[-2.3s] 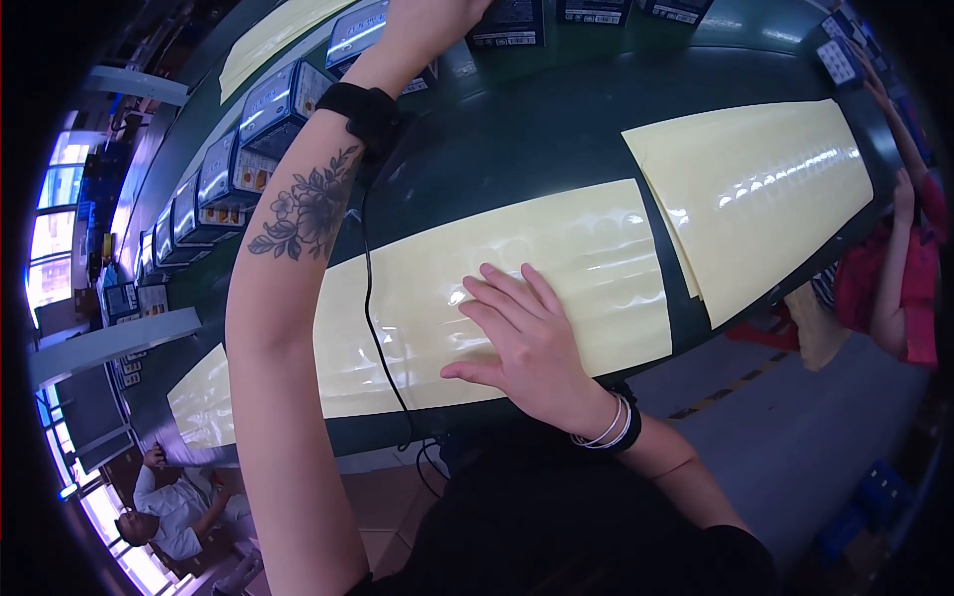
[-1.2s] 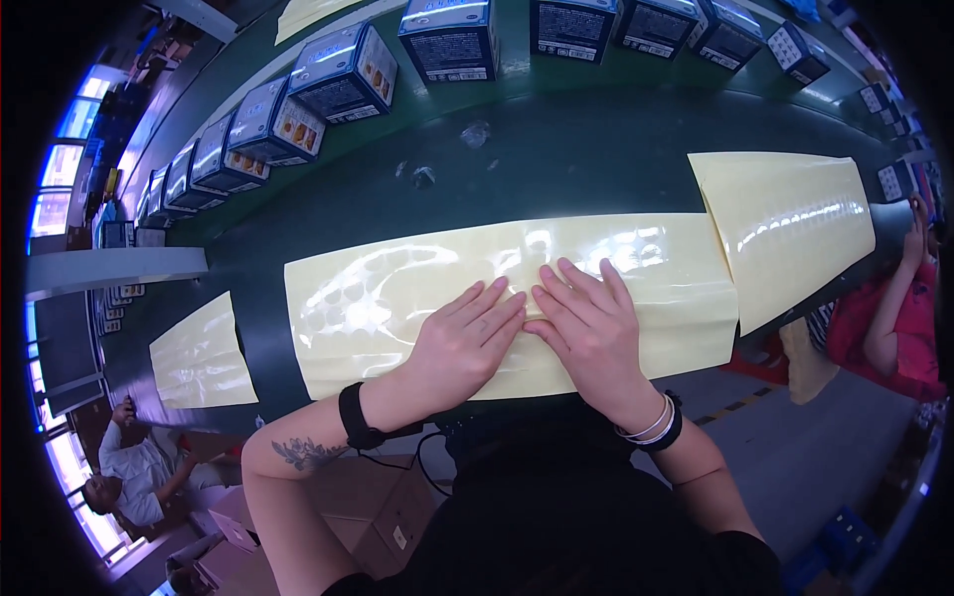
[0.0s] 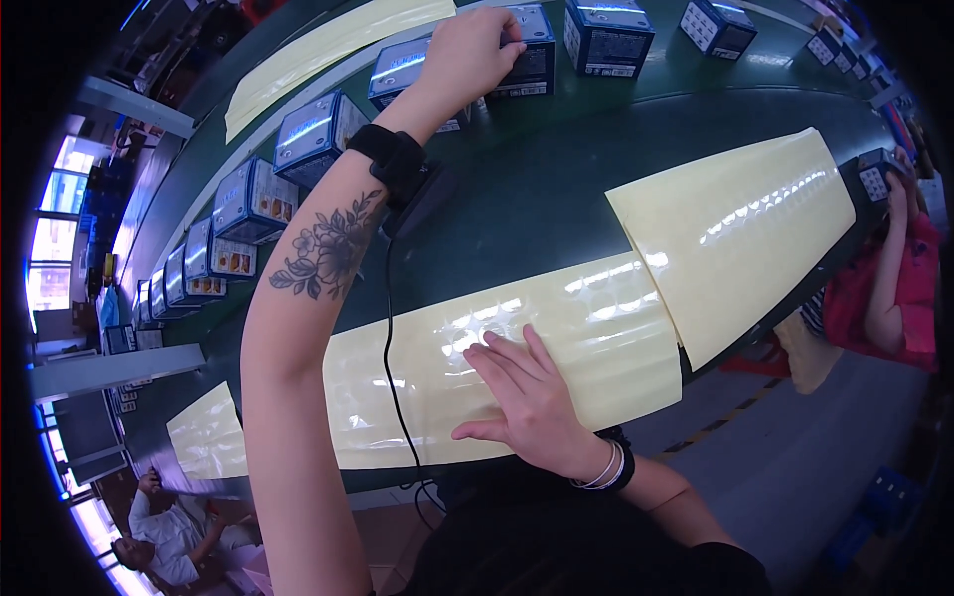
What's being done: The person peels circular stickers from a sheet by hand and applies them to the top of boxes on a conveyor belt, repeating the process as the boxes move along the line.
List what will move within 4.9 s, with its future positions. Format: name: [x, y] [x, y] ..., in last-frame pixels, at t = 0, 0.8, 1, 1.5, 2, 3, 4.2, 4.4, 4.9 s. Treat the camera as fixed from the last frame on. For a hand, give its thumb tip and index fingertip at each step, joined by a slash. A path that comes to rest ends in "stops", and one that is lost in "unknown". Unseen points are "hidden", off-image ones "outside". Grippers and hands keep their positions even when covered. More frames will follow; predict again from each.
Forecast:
yellow sheet of clear round stickers: [484, 365] [472, 361] [468, 364] [463, 368] [462, 371] [472, 363] [527, 347] [508, 355] [497, 355]
left hand: [509, 49]/[503, 39] [444, 345]/[447, 304] [455, 397]/[454, 364] [456, 395]/[448, 359] [459, 397]/[449, 354] [468, 386]/[467, 378] [535, 59]/[530, 49] [526, 60]/[529, 46] [462, 388]/[464, 357]
right hand: [451, 438]/[469, 354] [475, 394]/[470, 347] [475, 396]/[470, 361] [475, 401]/[468, 362] [477, 404]/[465, 348] [479, 391]/[472, 345] [477, 404]/[470, 353] [482, 403]/[473, 353] [497, 379]/[491, 340]

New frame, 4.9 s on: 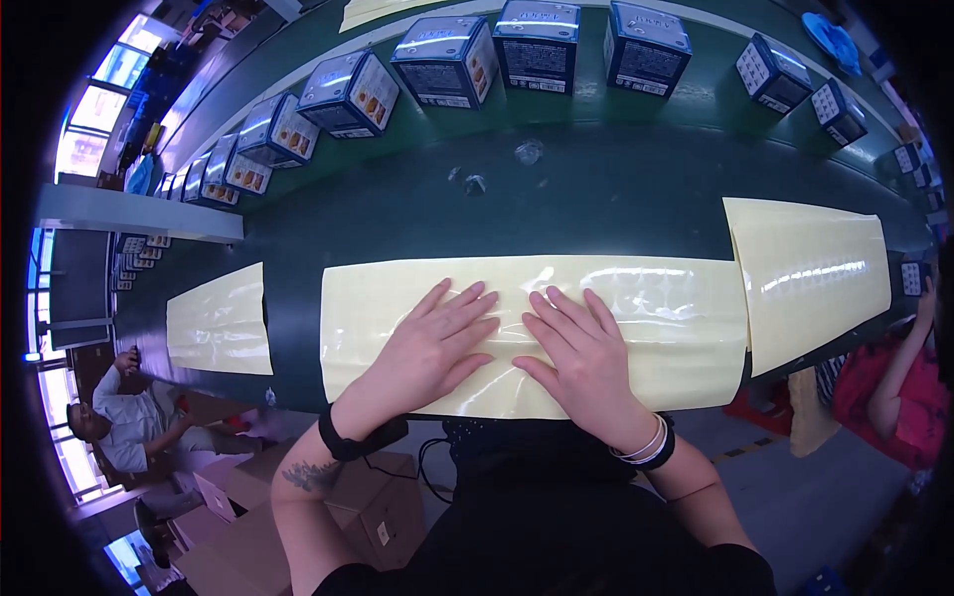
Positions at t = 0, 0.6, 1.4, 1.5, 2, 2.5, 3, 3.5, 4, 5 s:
yellow sheet of clear round stickers: [529, 335] [543, 332] [580, 338] [581, 339] [584, 339] [589, 331] [561, 322] [550, 319] [578, 326] [605, 325]
left hand: [481, 358]/[494, 327] [493, 355]/[494, 349] [783, 94]/[777, 81] [783, 92]/[777, 79] [777, 69]/[775, 63] [764, 68]/[778, 38] [498, 341]/[510, 302] [512, 334]/[518, 326] [497, 348]/[507, 335] [820, 115]/[818, 106]
right hand: [521, 361]/[529, 318] [533, 351]/[540, 316] [519, 360]/[527, 318] [518, 360]/[527, 317] [527, 354]/[530, 318] [538, 355]/[546, 315] [571, 343]/[577, 305] [574, 332]/[579, 306] [571, 337]/[578, 311] [540, 344]/[542, 301]

